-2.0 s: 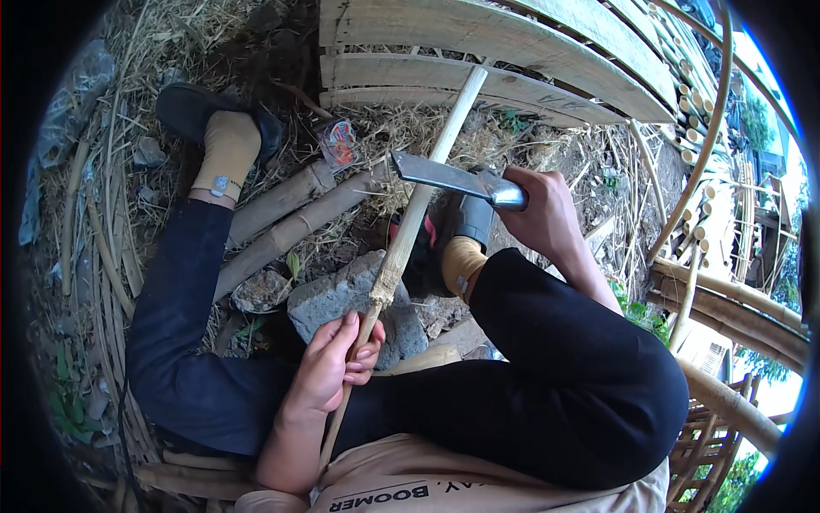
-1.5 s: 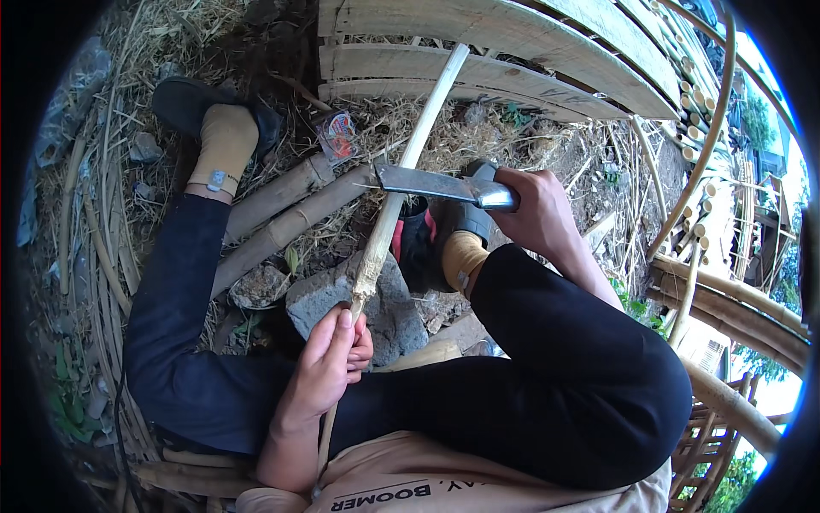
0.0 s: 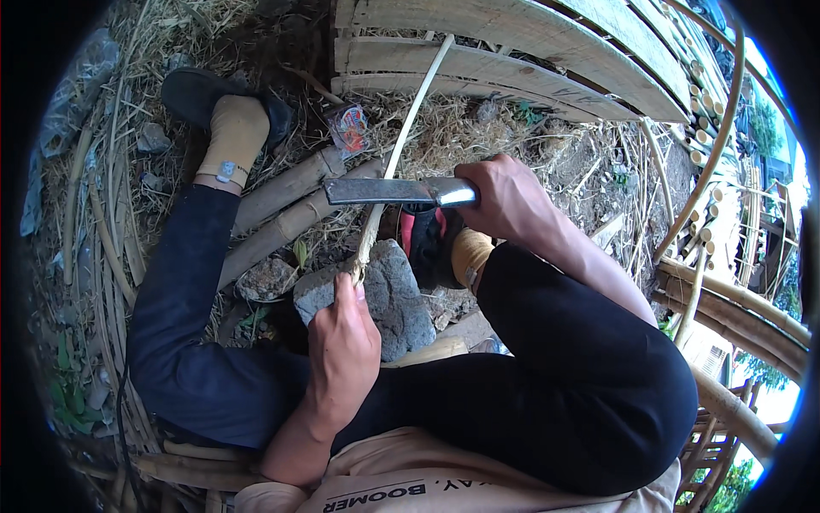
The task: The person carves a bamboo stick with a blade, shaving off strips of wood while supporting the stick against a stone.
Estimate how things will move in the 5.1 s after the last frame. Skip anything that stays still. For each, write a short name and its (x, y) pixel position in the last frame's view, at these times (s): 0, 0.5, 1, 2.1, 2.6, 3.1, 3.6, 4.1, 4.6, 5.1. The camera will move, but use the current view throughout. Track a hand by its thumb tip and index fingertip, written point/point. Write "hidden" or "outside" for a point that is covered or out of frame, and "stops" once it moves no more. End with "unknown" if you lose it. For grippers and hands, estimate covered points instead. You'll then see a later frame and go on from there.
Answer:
broad steel knife: (407, 191) (415, 173) (456, 125) (437, 164) (440, 177) (439, 167) (465, 99) (426, 162) (427, 171) (468, 146)
left hand: (363, 288)/(353, 276) (362, 291)/(355, 283) (363, 294)/(353, 285) (366, 294)/(361, 291) (371, 292)/(365, 291) (373, 287)/(363, 280) (373, 286)/(363, 278) (371, 288)/(364, 284) (371, 290)/(363, 282) (367, 295)/(364, 290)
right hand: (464, 206)/(467, 191) (471, 185)/(473, 172) (510, 158)/(510, 149) (489, 187)/(494, 178) (491, 188)/(485, 171) (490, 169)/(492, 157) (519, 134)/(519, 126) (464, 196)/(477, 178) (486, 176)/(481, 161) (512, 169)/(513, 159)

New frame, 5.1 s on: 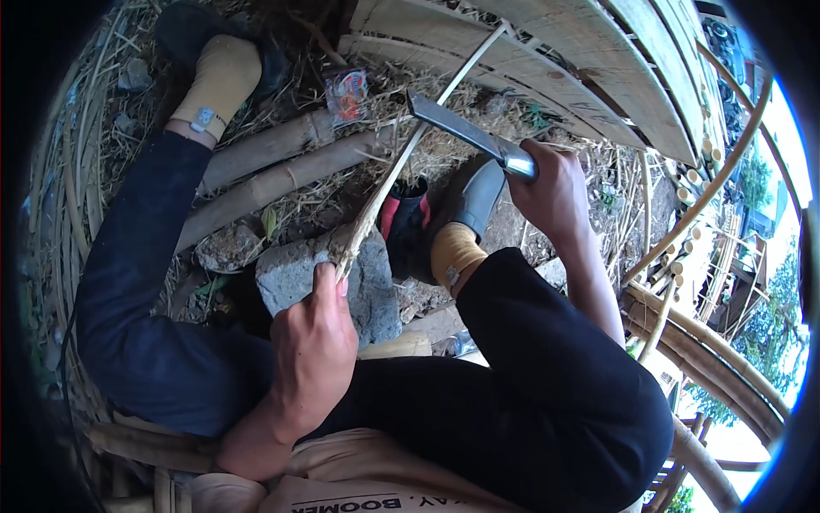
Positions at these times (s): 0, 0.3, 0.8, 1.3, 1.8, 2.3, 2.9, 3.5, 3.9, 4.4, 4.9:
pale bamboo stick: (370, 212) (377, 204) (379, 209) (375, 212) (361, 214) (369, 218) (369, 211) (369, 216) (371, 214) (371, 214) (352, 216)
broad steel knife: (474, 136) (432, 160) (470, 130) (502, 117) (419, 154) (511, 100) (461, 112) (427, 157) (442, 147) (450, 129) (412, 166)
right hand: (516, 170)/(519, 160) (485, 175)/(481, 159) (502, 143)/(504, 133) (521, 155)/(523, 145) (489, 170)/(484, 150) (537, 145)/(538, 134) (514, 141)/(512, 129) (485, 175)/(486, 161) (495, 150)/(493, 136) (505, 165)/(509, 157) (471, 202)/(475, 172)

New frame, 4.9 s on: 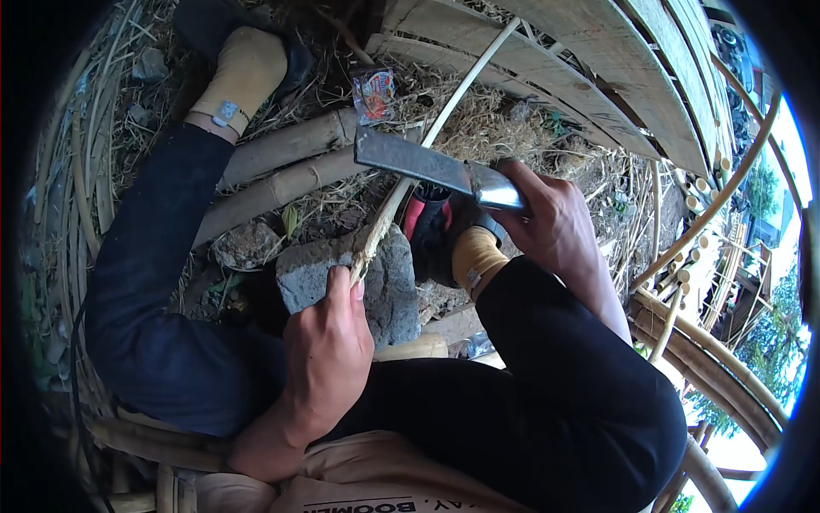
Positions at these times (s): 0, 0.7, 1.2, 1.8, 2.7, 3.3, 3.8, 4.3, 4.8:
pale bamboo stick: (384, 218) (394, 213) (396, 207) (384, 206) (403, 198) (395, 199) stops
broad steel knife: (443, 171) (529, 90) (460, 142) (474, 114) (444, 156) (439, 156) (432, 163) (436, 169) (491, 112)
left hand: (363, 285)/(354, 278) (369, 284)/(360, 272) (369, 280)/(362, 265) (367, 280)/(360, 275) (365, 263)/(368, 297) (366, 263)/(362, 297) (368, 270)/(367, 298) stops
right hand: (500, 209)/(505, 180) (563, 134)/(561, 127) (510, 177)/(514, 166) (543, 148)/(540, 131) (503, 195)/(519, 176) (507, 192)/(520, 174) (507, 187)/(510, 177) (507, 188)/(507, 177) (545, 154)/(545, 148)

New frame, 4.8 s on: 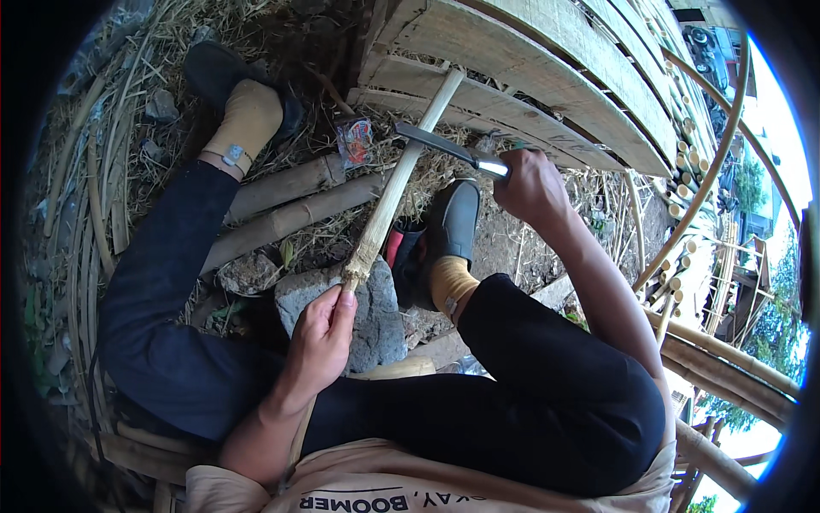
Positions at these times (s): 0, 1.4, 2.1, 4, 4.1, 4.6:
pale bamboo stick: (374, 233) (374, 237) (380, 236) (345, 233) stops
broad steel knife: (454, 150) (421, 190) (425, 186) (395, 141) (393, 140) (415, 128)
left hand: (350, 291)/(351, 316) (352, 289)/(352, 316) (355, 296)/(356, 323) (321, 291)/(324, 324) stops
right hand: (503, 181)/(504, 176) (482, 203)/(483, 193) (486, 198)/(490, 197) (468, 164)/(474, 158) (465, 163)/(472, 157) (478, 151)/(483, 146)

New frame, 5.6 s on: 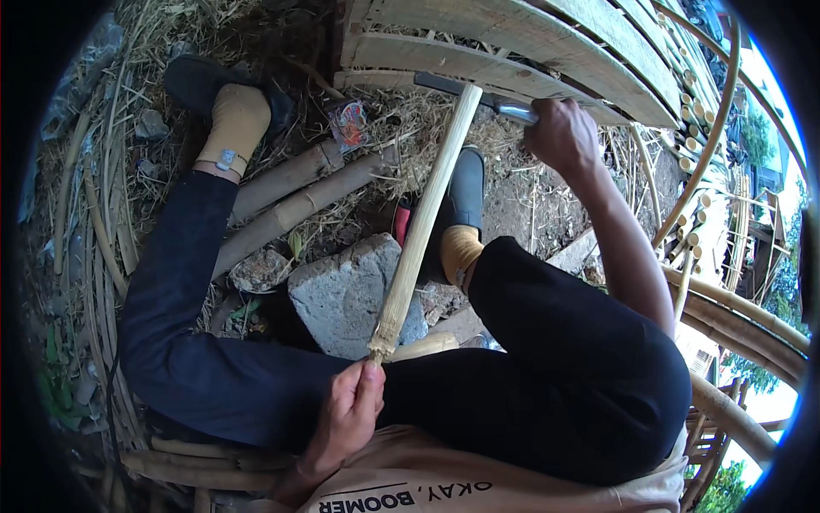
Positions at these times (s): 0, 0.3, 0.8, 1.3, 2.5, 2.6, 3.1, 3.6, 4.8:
pale bamboo stick: (402, 290) (366, 275) (377, 265) (396, 279) (403, 272) (404, 274) (407, 266) (405, 272) (422, 293)
broad steel knife: (484, 97) (483, 116) (425, 169) (471, 123) (479, 147) (477, 147) (552, 139) (463, 159) (515, 128)
left hand: (367, 354)/(373, 384) (346, 340)/(351, 370) (361, 334)/(370, 364) (375, 345)/(379, 375) (380, 337)/(377, 363) (383, 339)/(379, 362) (378, 330)/(380, 358) (381, 331)/(378, 363) (391, 346)/(382, 377)
right hand: (535, 123)/(536, 118) (528, 151)/(526, 142) (494, 175)/(497, 168) (533, 147)/(532, 140) (527, 170)/(529, 163) (529, 171)/(530, 164) (555, 161)/(559, 164) (510, 178)/(512, 173) (545, 160)/(543, 155)

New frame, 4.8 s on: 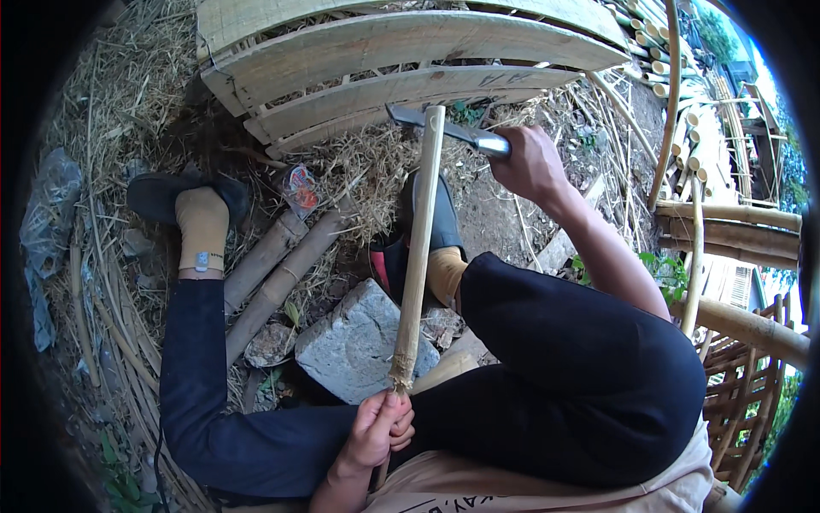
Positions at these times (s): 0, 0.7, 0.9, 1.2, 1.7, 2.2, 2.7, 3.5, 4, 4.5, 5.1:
pale bamboo stick: (409, 331) (372, 315) (376, 315) (374, 318) (375, 322) (378, 315) (366, 317) (365, 318) (372, 318) (371, 318) (381, 323)
broad steel knife: (454, 131) (407, 160) (412, 167) (408, 166) (433, 136) (439, 169) (395, 263) (394, 258) (395, 227) (396, 220) (429, 121)
left hand: (392, 389)/(392, 418) (366, 376)/(377, 402) (370, 380)/(381, 403) (377, 387)/(382, 408) (375, 392)/(381, 414) (372, 381)/(378, 406) (374, 381)/(377, 400) (357, 370)/(372, 402) (371, 382)/(385, 407) (371, 385)/(383, 411) (381, 393)/(390, 416)
right hand: (496, 151)/(493, 146) (470, 173)/(469, 166) (472, 180)/(471, 172) (472, 173)/(474, 164) (490, 156)/(488, 149) (486, 174)/(485, 168) (451, 234)/(454, 222) (454, 239)/(448, 222) (458, 224)/(456, 210) (453, 207)/(446, 191) (486, 154)/(483, 141)

